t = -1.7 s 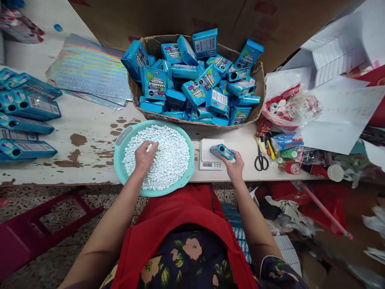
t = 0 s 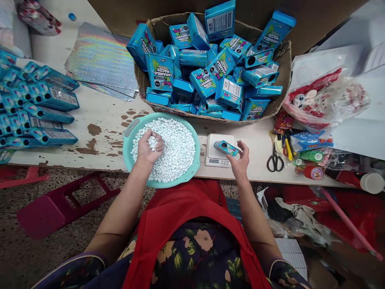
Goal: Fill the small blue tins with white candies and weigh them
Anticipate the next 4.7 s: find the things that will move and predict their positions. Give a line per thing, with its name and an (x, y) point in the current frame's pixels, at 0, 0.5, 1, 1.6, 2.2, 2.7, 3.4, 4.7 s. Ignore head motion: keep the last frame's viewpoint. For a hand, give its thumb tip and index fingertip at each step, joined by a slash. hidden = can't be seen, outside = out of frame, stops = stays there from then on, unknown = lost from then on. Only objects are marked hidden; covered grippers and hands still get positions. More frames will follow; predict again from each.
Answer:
small blue candy tin: (226, 149) (226, 148) (236, 143) (227, 146) (227, 145) (193, 154) (174, 155) (178, 156)
handful of white candies: (153, 143) (156, 143) (157, 144) (155, 147) (159, 145) (151, 150) stops
left hand: (150, 130)/(154, 135) (155, 130)/(156, 137) (157, 131)/(158, 138) (156, 135)/(155, 141) (159, 133)/(160, 139) (147, 125)/(152, 145) (145, 136)/(151, 138) (144, 130)/(150, 145)
right hand: (227, 154)/(239, 141) (232, 154)/(242, 142) (230, 146)/(243, 141) (223, 150)/(232, 144) (231, 157)/(244, 139) (189, 161)/(194, 148) (168, 162)/(171, 150) (171, 162)/(175, 150)

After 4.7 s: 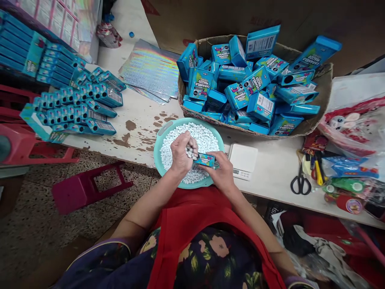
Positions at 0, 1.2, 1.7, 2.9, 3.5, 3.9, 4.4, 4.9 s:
small blue candy tin: (205, 160) (247, 159) (247, 159) (215, 160) (211, 157) (205, 157) (161, 135) (131, 116)
left hand: (187, 132)/(189, 145) (197, 141)/(196, 139) (204, 138)/(204, 138) (205, 159)/(212, 156) (187, 151)/(189, 151) (194, 154)/(198, 151) (166, 141)/(160, 128) (135, 117)/(124, 111)
right hand: (200, 164)/(206, 154) (295, 177)/(290, 171) (278, 173)/(279, 167) (212, 164)/(217, 155) (211, 163)/(216, 152) (205, 161)/(210, 151) (214, 140)/(227, 118) (240, 101)/(244, 89)

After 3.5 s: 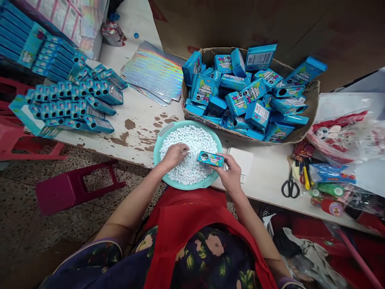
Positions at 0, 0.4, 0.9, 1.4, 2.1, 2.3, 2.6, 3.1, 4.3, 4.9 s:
small blue candy tin: (211, 159) (206, 158) (169, 136) (135, 116) stops
small blue candy tin: (236, 103) (236, 103) (236, 103) (240, 98) (223, 156) (221, 158) (205, 164) (198, 161) (198, 160) (214, 162)
left hand: (187, 152)/(189, 153) (196, 156)/(200, 153) (170, 142)/(164, 129) (137, 116)/(126, 110) (197, 141)/(192, 144) (192, 138)/(191, 141) (189, 139)/(191, 143) (187, 135)/(186, 140) (191, 138)/(192, 142) (205, 149)/(201, 146)
right hand: (211, 164)/(216, 155) (205, 163)/(210, 154) (216, 143)/(228, 124) (240, 108)/(244, 98) (224, 154)/(227, 150) (216, 162)/(222, 153) (198, 167)/(204, 158) (192, 165)/(197, 155) (191, 166)/(195, 155) (211, 166)/(216, 157)

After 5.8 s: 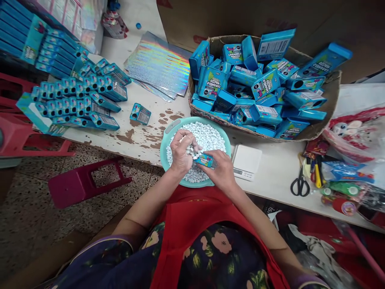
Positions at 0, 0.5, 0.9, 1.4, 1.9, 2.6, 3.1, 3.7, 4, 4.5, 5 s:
small blue candy tin: (203, 160) (205, 161) (208, 160) (209, 160) (212, 160) (260, 158) stops
small blue candy tin: (266, 114) (266, 114) (266, 114) (266, 114) (266, 114) (266, 114) (276, 108) (232, 149) (219, 152) (285, 150) (224, 188)
handful of white candies: (194, 150) (196, 151) (198, 153) hidden hidden hidden (196, 146) (190, 143) (192, 145) (188, 150) (190, 150)
left hand: (192, 134)/(190, 137) (197, 130)/(195, 139) (198, 134)/(196, 139) (201, 134)/(200, 141) (203, 136)/(201, 143) (210, 145)/(202, 139) (201, 138)/(198, 138) (193, 133)/(193, 135) (193, 131)/(195, 136) (191, 139)/(192, 142) (193, 139)/(193, 142)
right hand: (199, 163)/(203, 154) (201, 163)/(204, 153) (203, 163)/(205, 153) (204, 164)/(208, 153) (206, 163)/(210, 152) (256, 159)/(268, 153) (271, 116)/(279, 111) (230, 153)/(236, 141) (215, 157)/(224, 148) (338, 153)/(298, 128) (253, 166)/(218, 163)

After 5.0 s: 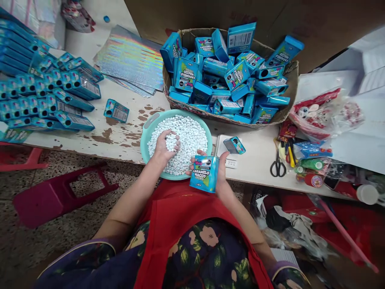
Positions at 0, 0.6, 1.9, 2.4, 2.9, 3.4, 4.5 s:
small blue candy tin: (205, 173) (190, 151) (188, 146) (191, 144) (205, 146) (206, 144) (185, 144)
handful of white candies: (171, 142) (169, 141) (175, 138) (180, 138) (178, 138) (176, 138) (174, 135)
left hand: (173, 131)/(173, 134) (171, 126)/(168, 127) (175, 121)/(177, 126) (177, 118)/(179, 128) (192, 130)/(192, 128) (179, 127)/(177, 134) (175, 111)/(173, 121)
right hand: (229, 149)/(197, 151) (181, 154)/(189, 145) (179, 150)/(188, 139) (181, 148)/(189, 138) (197, 152)/(207, 141) (199, 147)/(208, 138) (176, 146)/(185, 136)

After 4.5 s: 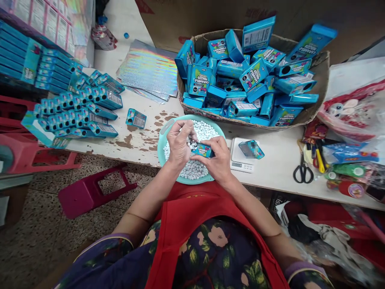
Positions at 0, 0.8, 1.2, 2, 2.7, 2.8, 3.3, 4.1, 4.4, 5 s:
small blue candy tin: (202, 150) (213, 163) (259, 175) (281, 180) (278, 183) (275, 183) (276, 188) (230, 156) (225, 158) (224, 154)
handful of white candies: (191, 142) (183, 140) hidden hidden hidden hidden hidden hidden hidden hidden
left hand: (193, 119)/(190, 129) (184, 124)/(183, 133) (215, 145)/(213, 143) (250, 143)/(255, 144) (207, 140)/(205, 139) (201, 144)/(200, 143) (226, 144)/(227, 138) (231, 160)/(226, 148) (204, 132)/(217, 139) (203, 133)/(209, 136)
right hand: (193, 153)/(201, 141) (206, 168)/(215, 156) (252, 177)/(263, 170) (277, 177)/(285, 176) (276, 182)/(284, 180) (273, 182)/(281, 180) (274, 186)/(281, 184) (235, 165)/(245, 151) (225, 165)/(232, 155) (227, 161)/(235, 152)

